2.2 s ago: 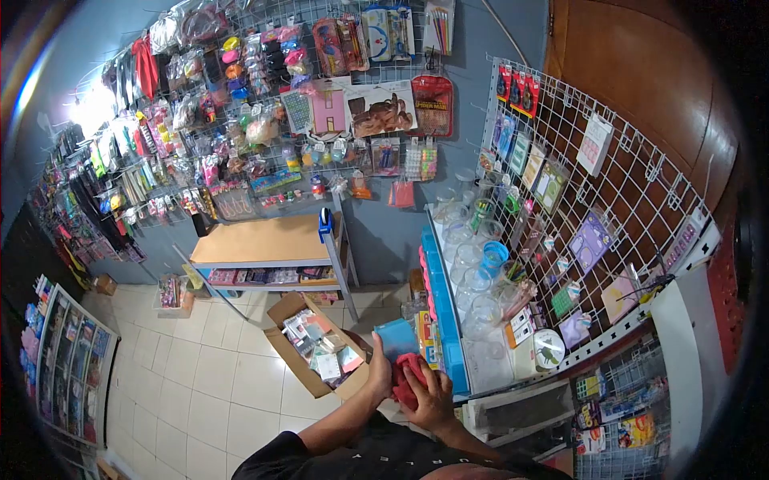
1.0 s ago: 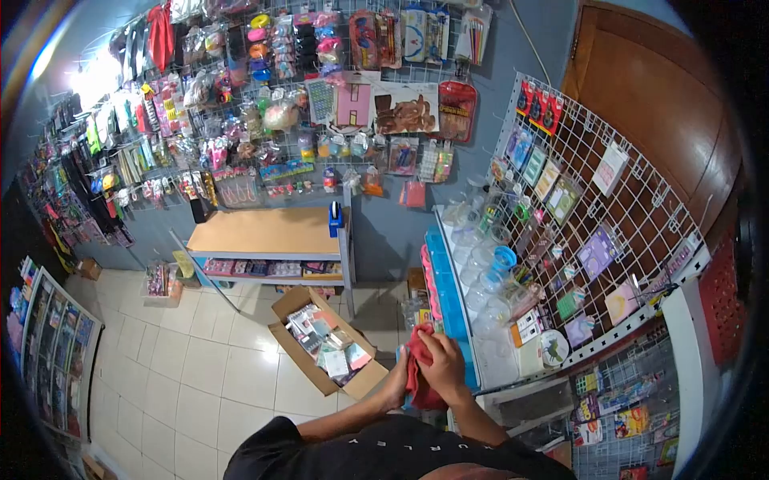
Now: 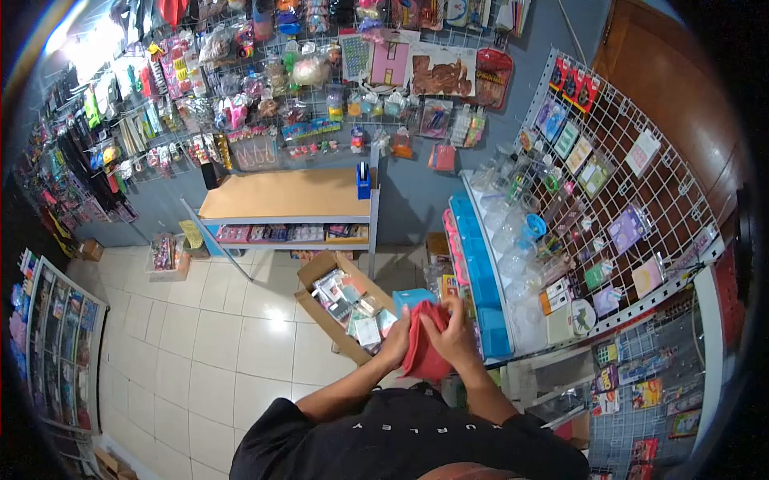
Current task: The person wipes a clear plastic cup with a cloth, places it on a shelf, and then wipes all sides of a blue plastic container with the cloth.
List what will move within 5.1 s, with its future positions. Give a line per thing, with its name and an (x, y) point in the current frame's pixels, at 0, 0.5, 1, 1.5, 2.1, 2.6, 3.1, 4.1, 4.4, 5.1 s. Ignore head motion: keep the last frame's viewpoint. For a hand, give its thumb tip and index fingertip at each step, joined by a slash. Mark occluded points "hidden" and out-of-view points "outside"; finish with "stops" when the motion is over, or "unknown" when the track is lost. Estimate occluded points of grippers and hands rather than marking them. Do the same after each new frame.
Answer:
blue plastic container: (412, 306) (383, 306) (383, 305) (394, 331) (389, 324) (396, 335) (398, 332) (393, 312) (386, 325) (381, 321)
red cloth: (427, 341) (391, 353) (396, 342) (411, 327) (416, 332) (425, 332) (424, 336) (410, 328) (402, 345) (394, 334)
left hand: (399, 307)/(425, 315) (361, 300)/(389, 307) (366, 302)/(393, 308) (388, 314)/(410, 313) (370, 303)/(392, 307) (376, 311)/(394, 316) (382, 310)/(397, 324) (388, 310)/(412, 311) (372, 305)/(410, 316) (354, 305)/(403, 308)
right hand: (423, 318)/(445, 300) (388, 351)/(404, 318) (400, 341)/(389, 316) (406, 329)/(417, 295) (416, 325)/(426, 295) (428, 323)/(431, 303) (429, 323)/(434, 307) (409, 334)/(425, 302) (398, 354)/(406, 323) (394, 348)/(393, 319)

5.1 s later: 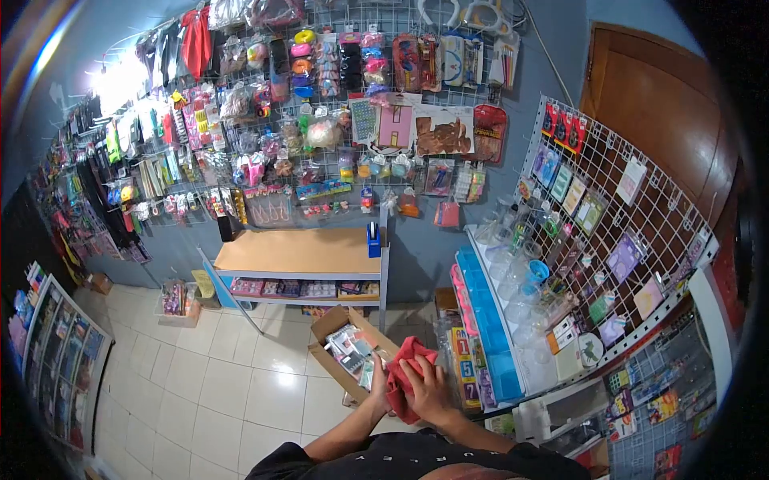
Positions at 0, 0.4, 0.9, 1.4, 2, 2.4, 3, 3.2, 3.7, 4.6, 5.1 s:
blue plastic container: (394, 366) (391, 364) (398, 356) (432, 345) (407, 349) (399, 357) (417, 369) (421, 351) (474, 382) (460, 358) (461, 351)
red cloth: (407, 377) (409, 383) (416, 368) (461, 348) (432, 356) (421, 342) (450, 361) (461, 361) (489, 350) (490, 360) (497, 351)
left hand: (369, 351)/(415, 353) (368, 349)/(409, 352) (382, 341)/(425, 346) (435, 332)/(462, 332) (392, 342)/(427, 336) (381, 352)/(413, 336) (416, 362)/(427, 358) (426, 357)/(432, 352) (465, 349)/(483, 355) (465, 356)/(457, 350) (461, 349)/(454, 344)
right hand: (407, 391)/(405, 363) (414, 391)/(404, 370) (415, 389)/(411, 366) (470, 342)/(479, 317) (435, 376)/(435, 342) (424, 371)/(414, 351) (451, 372)/(444, 348) (462, 369)/(458, 343) (486, 361)/(486, 342) (490, 352)/(494, 339) (495, 342)/(500, 330)

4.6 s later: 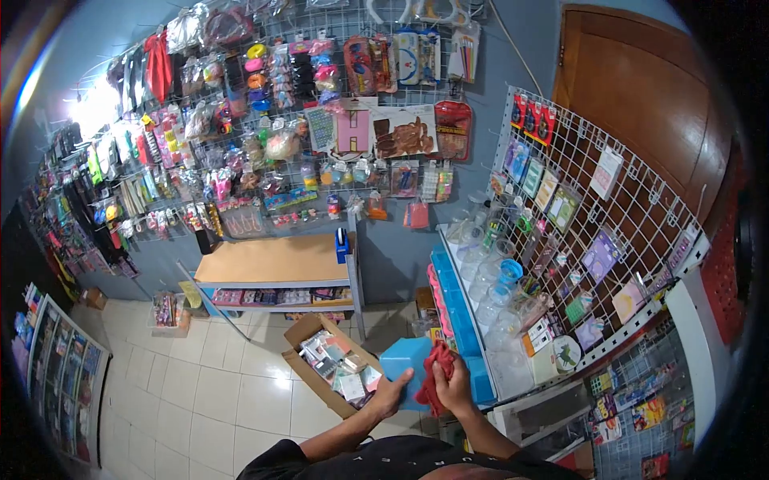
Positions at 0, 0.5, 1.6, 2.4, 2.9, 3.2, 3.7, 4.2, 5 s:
blue plastic container: (407, 370) (407, 364) (388, 352) (411, 395) (391, 366) (396, 385) (401, 366) (408, 371) (411, 371)
red cloth: (436, 374) (442, 365) (405, 386) (417, 372) (436, 382) (414, 375) (422, 376) (431, 363) (432, 369)
left hand: (410, 369)/(407, 361) (405, 363)/(403, 355) (374, 344)/(400, 347) (391, 363)/(421, 362) (378, 368)/(390, 356) (394, 351)/(422, 355) (378, 353)/(398, 354) (391, 358)/(406, 360) (425, 399)/(411, 392)
right hand: (435, 366)/(441, 352) (439, 356)/(446, 344) (405, 400)/(402, 378) (418, 376)/(418, 351) (433, 381)/(448, 349) (405, 396)/(404, 370) (425, 362)/(426, 355) (433, 356)/(435, 340) (433, 350)/(432, 345)

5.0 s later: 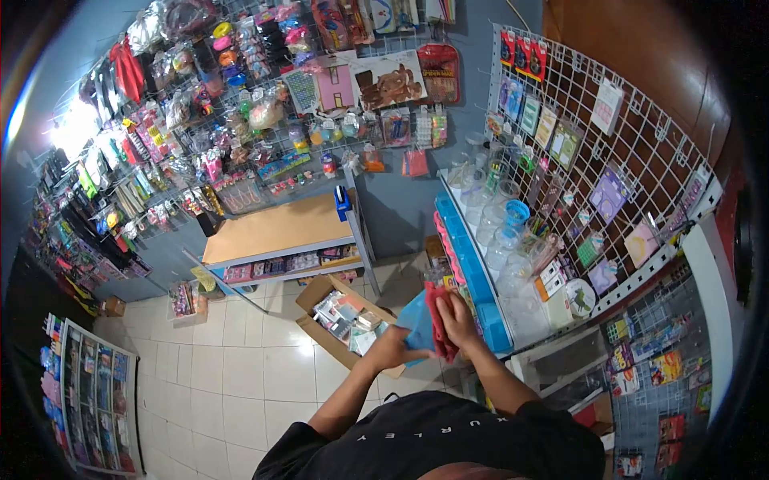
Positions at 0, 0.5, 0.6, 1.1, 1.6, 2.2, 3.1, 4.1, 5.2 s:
blue plastic container: (417, 325) (425, 314) (434, 307) (411, 305) (426, 309) (419, 289) (424, 286) (414, 291) (428, 304)
red cloth: (440, 322) (453, 326) (458, 324) (435, 334) (412, 344) (421, 340) (428, 332) (411, 340) (422, 342)
left hand: (433, 355)/(420, 348) (440, 362)/(440, 337) (438, 345)/(415, 308) (388, 310)/(382, 303) (409, 316)/(392, 305) (415, 307)/(391, 285) (408, 299)/(392, 273) (415, 311)/(386, 288) (418, 317)/(401, 294)
right hand: (439, 301)/(438, 296) (443, 319)/(451, 305) (453, 312)/(462, 298) (429, 319)/(436, 305) (412, 346)/(405, 328) (417, 327)/(410, 314) (422, 316)/(428, 305) (410, 342)/(399, 320) (415, 327)/(411, 319)

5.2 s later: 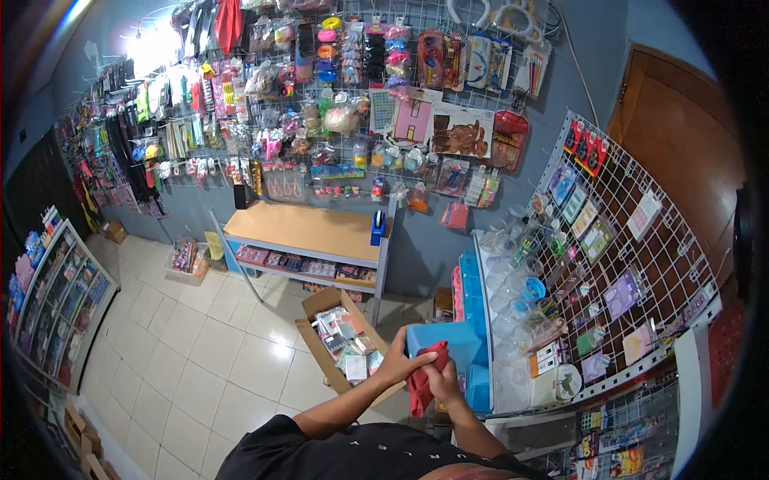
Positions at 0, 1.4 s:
blue plastic container: (443, 344) (429, 338)
left hand: (433, 353)/(421, 328) (418, 340)/(408, 310)

